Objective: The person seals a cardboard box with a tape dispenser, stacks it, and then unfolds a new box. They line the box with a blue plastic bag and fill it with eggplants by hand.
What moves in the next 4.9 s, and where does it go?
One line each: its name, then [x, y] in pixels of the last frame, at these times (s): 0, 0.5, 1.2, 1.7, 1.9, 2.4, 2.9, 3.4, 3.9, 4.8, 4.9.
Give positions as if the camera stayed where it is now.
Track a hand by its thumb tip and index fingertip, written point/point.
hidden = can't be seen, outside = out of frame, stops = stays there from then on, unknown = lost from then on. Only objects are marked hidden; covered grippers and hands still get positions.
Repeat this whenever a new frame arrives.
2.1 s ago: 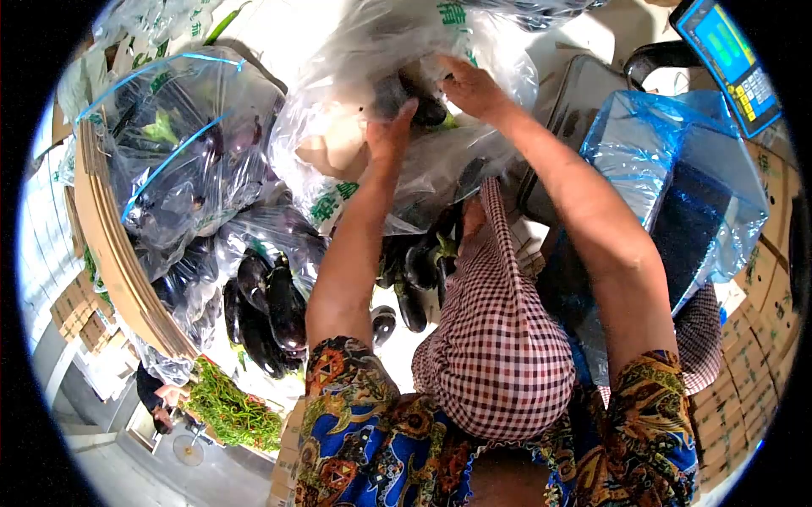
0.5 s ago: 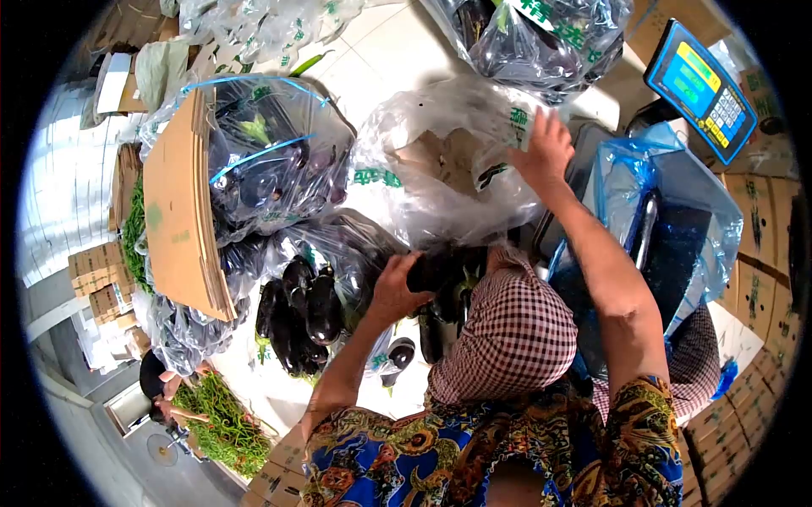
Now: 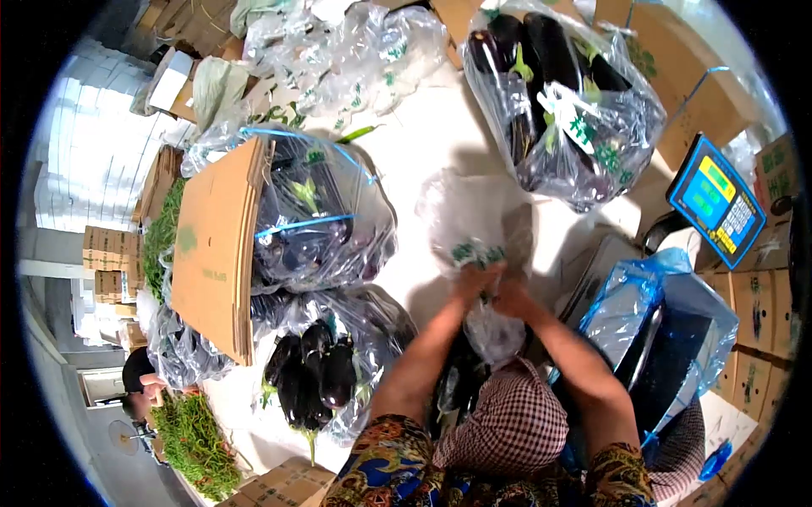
empty clear plastic bag: [477, 247] [384, 184] hidden hidden hidden hidden hidden hidden hidden hidden hidden
dark purple eggplant: hidden hidden [653, 368] [645, 347] [643, 346] [650, 357] [705, 370] [672, 377] [661, 417] [621, 375] [621, 375]
left hand: [490, 265]/[474, 260] [357, 101]/[332, 77] [537, 300]/[539, 282] [517, 302]/[519, 290] [572, 303]/[571, 285] [662, 385]/[710, 363] [682, 348]/[729, 349] [683, 378]/[663, 361] [637, 444]/[633, 420] [576, 219]/[569, 190] [558, 182]/[537, 151]
right hand: [494, 297]/[491, 274] [529, 300]/[515, 280] [664, 375]/[664, 363] [638, 358]/[655, 348] [630, 362]/[657, 341] [653, 372]/[654, 346] [726, 386]/[702, 366] [630, 459]/[641, 432] [682, 388]/[658, 380] [636, 368]/[640, 371] [644, 352]/[647, 357]

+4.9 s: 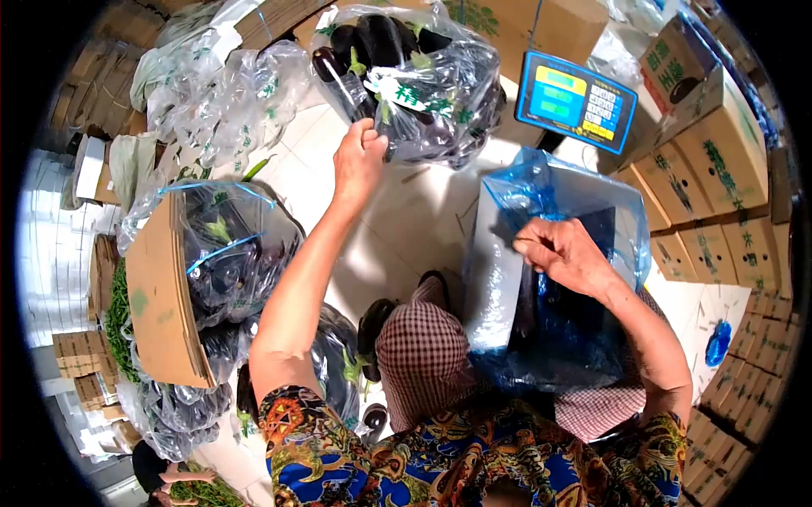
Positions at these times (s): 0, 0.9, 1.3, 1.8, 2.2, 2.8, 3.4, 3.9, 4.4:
clear plastic bag of eggplants: [409, 84] [399, 84] [399, 89] [364, 136] [307, 232] [286, 238] [293, 235] [309, 233] [302, 244]
dark purple eggplant: hidden [275, 207] [275, 207] [275, 207] [275, 207] [275, 207] [275, 207] [285, 210] [228, 231]
left hand: [389, 140]/[370, 124] [361, 100]/[324, 107] [348, 126]/[341, 129] [305, 188]/[315, 193] [225, 263]/[231, 261] [313, 299]/[302, 275] [373, 304]/[379, 276] [287, 256]/[255, 224] [220, 293]/[206, 262]
right hand: [522, 246]/[533, 252] [458, 113]/[455, 108] [432, 108]/[435, 116] [366, 198]/[368, 214] [300, 325]/[286, 317] [319, 285]/[320, 279] [331, 257]/[308, 239] [356, 195]/[346, 178] [359, 249]/[354, 243]

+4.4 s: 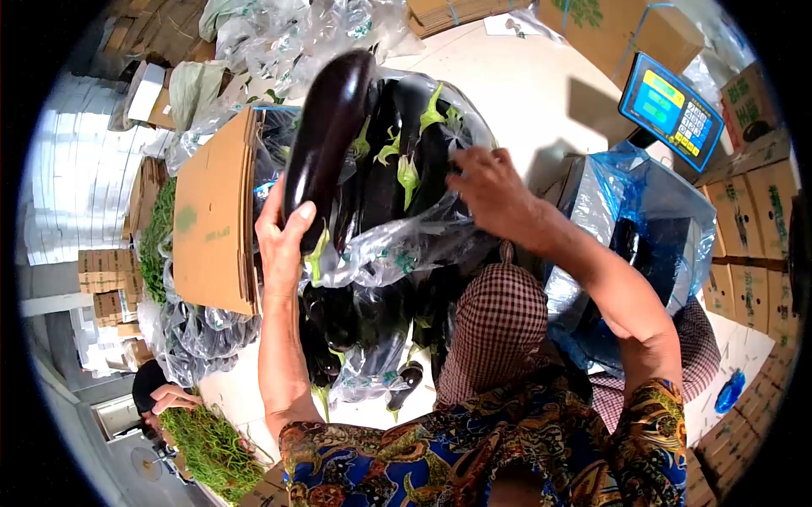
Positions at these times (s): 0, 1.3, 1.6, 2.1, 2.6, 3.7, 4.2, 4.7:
clear plastic bag of eggplants: [400, 177] [686, 412] hidden hidden hidden [415, 184] stops
dark purple eggplant: [325, 146] [735, 328] [701, 418] [627, 424] [633, 416] hidden hidden hidden
dark purple eggplant: hidden hidden hidden hidden hidden [428, 216] [419, 195] [420, 195]
left hand: [312, 204]/[293, 173] [693, 396]/[729, 328] [694, 395]/[702, 361] [665, 310]/[659, 273] [656, 318]/[649, 278] [442, 287]/[447, 277] [433, 217]/[428, 194] [452, 203]/[416, 175]
right hand: [464, 194]/[460, 186] [757, 369]/[751, 345] [703, 432]/[703, 414] [627, 418]/[622, 432] [613, 419]/[617, 430] [712, 362]/[712, 348] [725, 305]/[724, 292] [652, 305]/[651, 291]

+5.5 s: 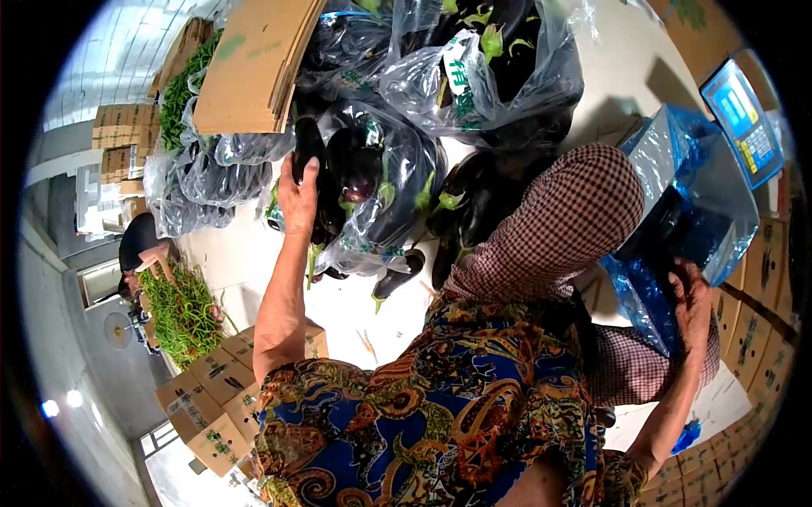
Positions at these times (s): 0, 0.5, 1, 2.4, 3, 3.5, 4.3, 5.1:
dark purple eggplant: hidden [506, 60] [506, 26] [781, 216] [747, 225] [697, 231] [675, 225] [680, 253]
left hand: [313, 162]/[294, 154] [367, 107]/[359, 87] [509, 39]/outside [752, 264]/[750, 169] [732, 276]/[724, 245] [700, 247]/[688, 253] [651, 270]/[658, 259] [624, 107]/[617, 101]
right hand: [678, 276]/[678, 263] [670, 281]/[672, 262] [666, 302]/[672, 266] unknown

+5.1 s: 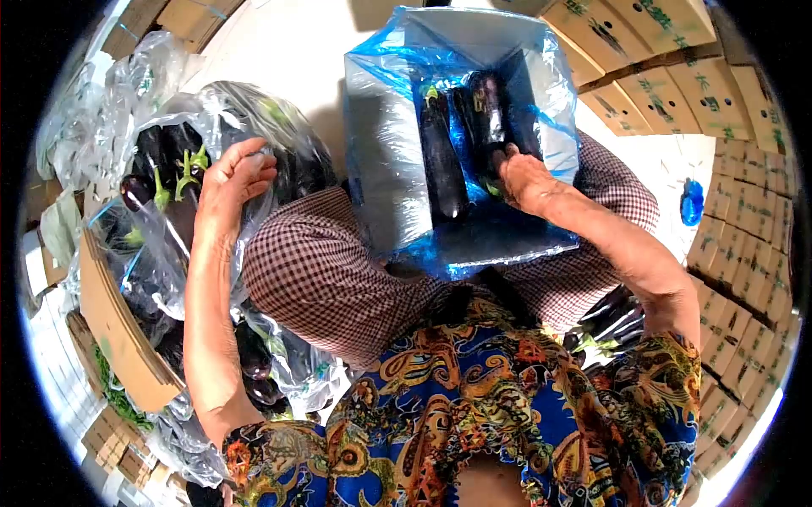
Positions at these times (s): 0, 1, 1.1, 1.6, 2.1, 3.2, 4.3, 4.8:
dark purple eggplant: [490, 127] [476, 133] [482, 120] [377, 94] [217, 464] hidden hidden hidden
eggplant with yellow streaks: hidden hidden hidden hidden hidden hidden [188, 238] [96, 205]
left hand: [257, 154]/[264, 143] [260, 140]/[270, 119] [303, 128]/[318, 108] [369, 84]/[384, 52] [213, 472]/[213, 459] [203, 369]/[203, 352] [199, 209]/[166, 202] [49, 229]/[48, 215]
right hand: [505, 183]/[503, 158] [483, 127]/[478, 135] [497, 131]/[488, 133] [450, 136]/[437, 54] [452, 201]/[435, 198] [456, 230]/[433, 213] [448, 208]/[434, 190] [422, 176]/[407, 160]

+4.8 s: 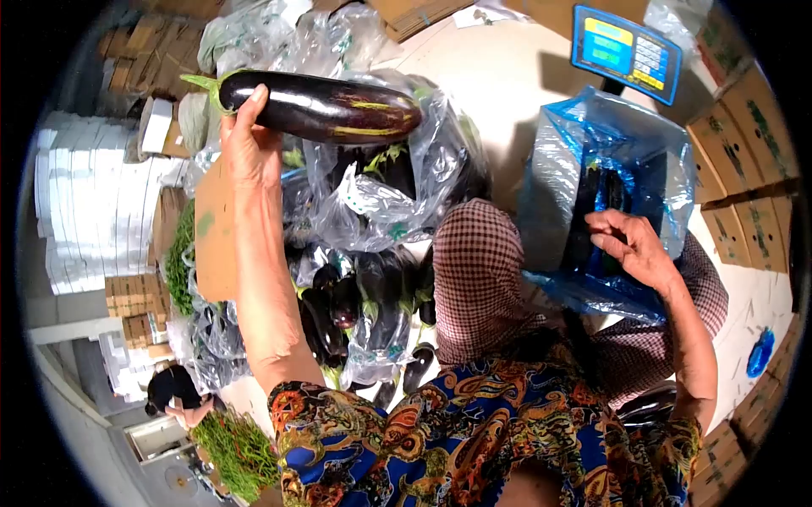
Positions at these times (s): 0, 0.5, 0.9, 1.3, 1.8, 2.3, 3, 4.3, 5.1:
eggplant with yellow streaks: [320, 108] [564, 142] [617, 151] [625, 190] [619, 226] [604, 222] [607, 237] [605, 236] [605, 225]
left hand: [258, 91]/[255, 80] [514, 42]/[513, 69] [565, 59]/[561, 75] [637, 146]/[618, 135] [639, 223]/[631, 191] [614, 209]/[597, 179] [625, 225]/[610, 192] [617, 216]/[612, 175] [389, 199]/[373, 184]
right hand: [601, 238]/[594, 221] [600, 211]/[596, 136] [681, 176]/[627, 161] [623, 262]/[655, 188] [619, 255]/[641, 230] [625, 262]/[626, 251] [639, 165]/[640, 156] [614, 182]/[624, 189] [609, 266]/[607, 250]

